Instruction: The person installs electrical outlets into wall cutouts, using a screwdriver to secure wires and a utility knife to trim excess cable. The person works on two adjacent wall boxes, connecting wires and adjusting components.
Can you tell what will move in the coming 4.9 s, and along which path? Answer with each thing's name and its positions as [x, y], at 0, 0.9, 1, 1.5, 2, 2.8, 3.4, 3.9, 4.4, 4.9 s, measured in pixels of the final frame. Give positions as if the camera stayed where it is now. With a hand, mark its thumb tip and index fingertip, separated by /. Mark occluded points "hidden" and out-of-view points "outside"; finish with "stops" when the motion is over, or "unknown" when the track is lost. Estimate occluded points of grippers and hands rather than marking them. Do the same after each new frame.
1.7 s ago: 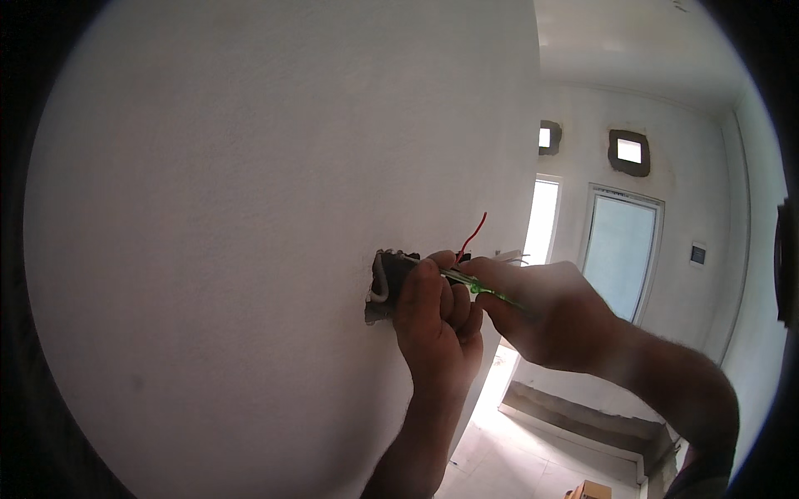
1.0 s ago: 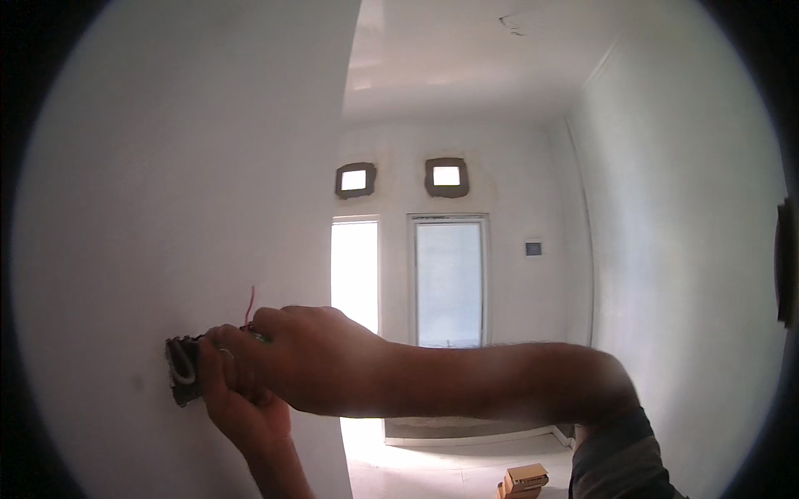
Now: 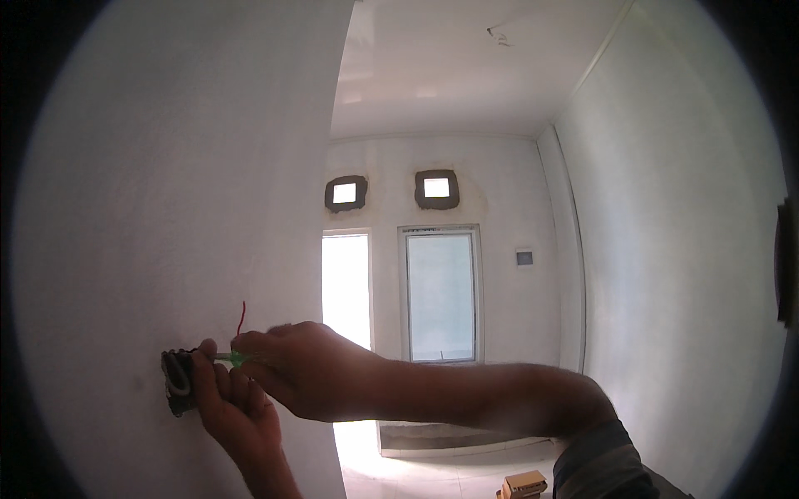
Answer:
green-handled screwdriver: [236, 358] [245, 360] [229, 365] [258, 363] [233, 343] [236, 350] [220, 377] [218, 443] outside hidden
left hand: [194, 353]/[210, 343] [193, 352]/[212, 342] [188, 353]/[204, 343] [206, 354]/[220, 343] [213, 347]/[231, 349] [196, 354]/[203, 337] [199, 364]/[213, 361] [185, 404]/[201, 409] outside unknown
right hand: [250, 378]/[243, 351] [257, 381]/[243, 337] [246, 369]/[248, 364] [269, 376]/[246, 355] [271, 360]/[250, 337] [257, 366]/[244, 343] [235, 393]/[221, 373] [222, 380]/[221, 376] outside outside

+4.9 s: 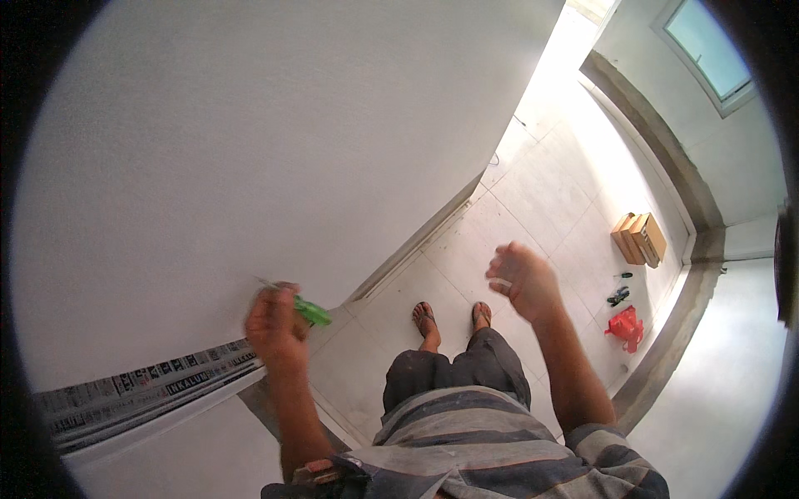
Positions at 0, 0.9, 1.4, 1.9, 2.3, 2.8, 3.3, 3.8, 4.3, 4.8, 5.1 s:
green-handled screwdriver: [303, 307] [495, 349] [467, 315] [434, 293] [450, 257] [437, 247] [417, 263] [433, 257] [466, 218] [477, 231] [458, 234]
left hand: [289, 294]/[294, 296] [484, 326]/[490, 333] [453, 301]/[460, 303] [430, 283]/[430, 284] [436, 258]/[432, 251] [404, 291]/[395, 284] [409, 302]/[400, 299] [414, 298]/[403, 293] [415, 301]/[404, 295] [416, 307]/[407, 296] [415, 314]/[406, 302]
right hand: [513, 245]/[500, 253] [497, 357]/[498, 345] [459, 318]/[460, 318] [428, 295]/[430, 296] [442, 260]/[442, 260] [430, 251]/[431, 250] [421, 260]/[417, 256] [438, 254]/[434, 251] [463, 220]/[465, 217] [474, 233]/[473, 228] [458, 235]/[455, 230]

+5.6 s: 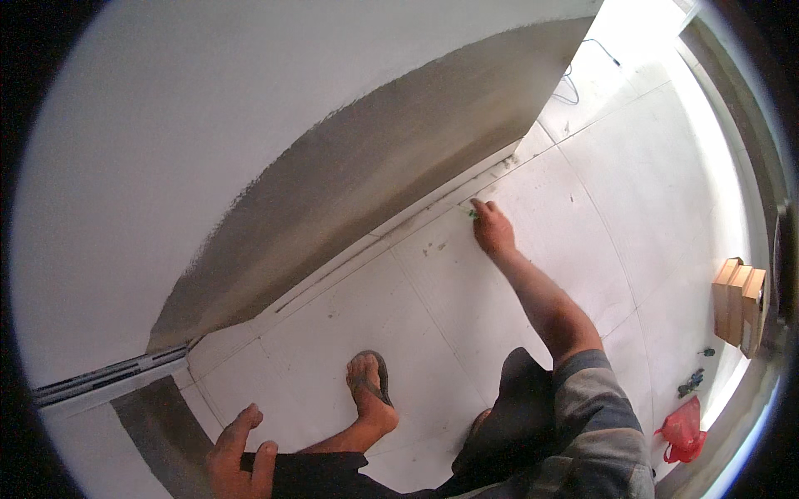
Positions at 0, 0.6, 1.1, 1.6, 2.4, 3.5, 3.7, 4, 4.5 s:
green-handled screwdriver: [472, 213] [459, 232] [524, 311] [551, 309] [551, 309] hidden hidden hidden hidden
left hand: [268, 441]/[253, 408] [274, 438]/[258, 401] [277, 399]/[269, 364] [269, 424]/[244, 390] [318, 391]/[303, 365] outside unknown
right hand: [478, 219]/[472, 205] [472, 234]/[466, 223] [528, 318]/[532, 312] [551, 355]/[576, 335] [534, 383]/[566, 360] unknown

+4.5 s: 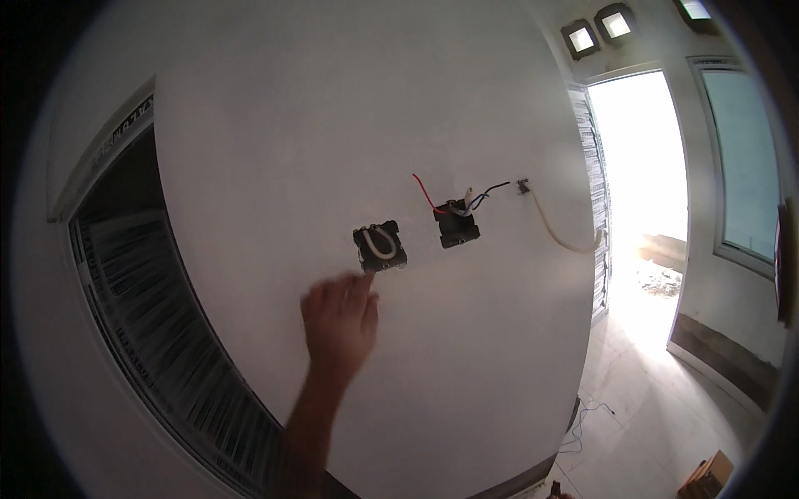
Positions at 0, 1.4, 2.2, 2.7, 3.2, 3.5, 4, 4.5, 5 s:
short white sheathed cable: [385, 247] [402, 242] [385, 228] stops
left hand: [372, 299]/[366, 276] [389, 257]/[372, 254] [387, 296]/[362, 274] [387, 287]/[380, 276] [384, 281]/[377, 274] [393, 265]/[379, 257] [391, 275]/[376, 272] [384, 276]/[358, 264] [370, 229]/[366, 245]
right hand: [552, 495]/outside outside outside outside outside outside [529, 494]/[531, 493] outside outside

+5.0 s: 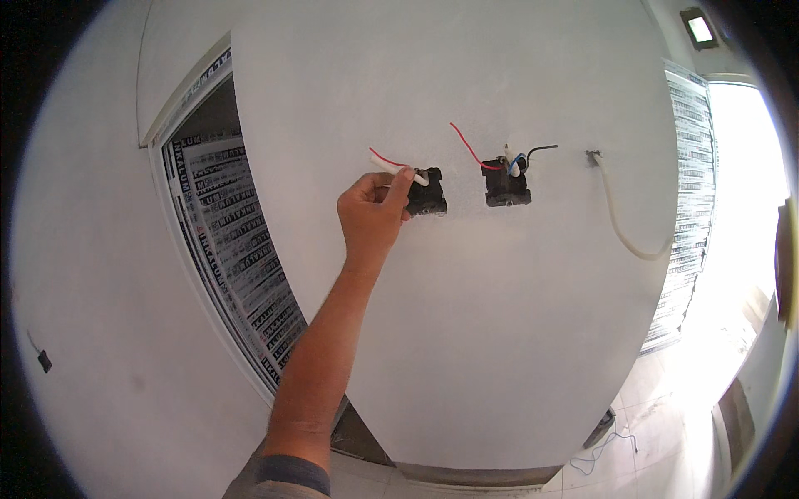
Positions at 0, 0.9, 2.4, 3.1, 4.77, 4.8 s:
utility knife: hidden [536, 486] [543, 487] outside [451, 211] [451, 210]
short white sheathed cable: [397, 171] [435, 201] [421, 212] [422, 220] [424, 233] [424, 232]
left hand: [408, 173]/[404, 188] [418, 203]/[438, 211] [383, 229]/[387, 220] [428, 196]/[417, 178] [441, 261]/[455, 287] [440, 261]/[454, 287]
right hand: outside outside/[536, 493] [532, 498]/outside outside [452, 230]/[462, 227] [451, 229]/[461, 227]

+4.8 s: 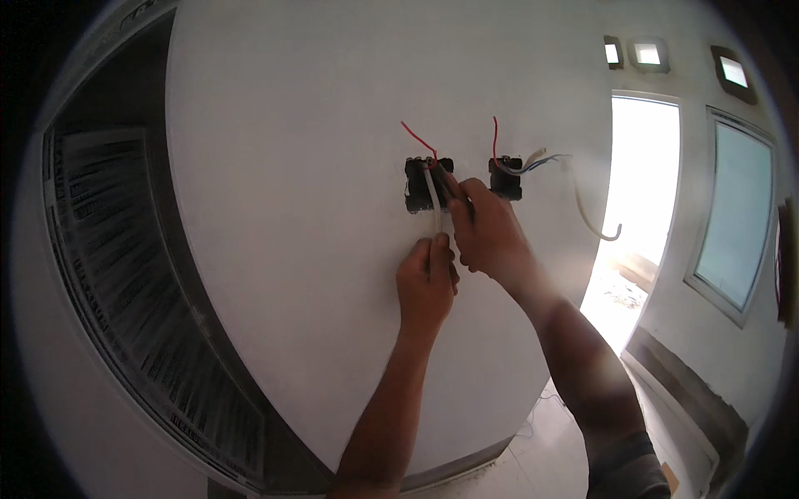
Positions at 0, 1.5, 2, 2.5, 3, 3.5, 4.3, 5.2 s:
utility knife: [453, 186] [514, 342] [513, 335] [499, 333] [462, 193] [444, 179] stops
left hand: [442, 235]/[452, 261] [512, 315]/[520, 317] [511, 302]/[519, 305] [450, 290]/[463, 293] [447, 223]/[455, 230] [445, 232]/[461, 239] [446, 237]/[461, 243] [451, 240]/[463, 238]
right hand: [457, 203]/[459, 203] [526, 386]/[522, 359] [512, 386]/[522, 359] [517, 358]/[509, 324] [464, 220]/[461, 177] [461, 203]/[451, 170] [459, 204]/[449, 166] [467, 198]/[446, 163]

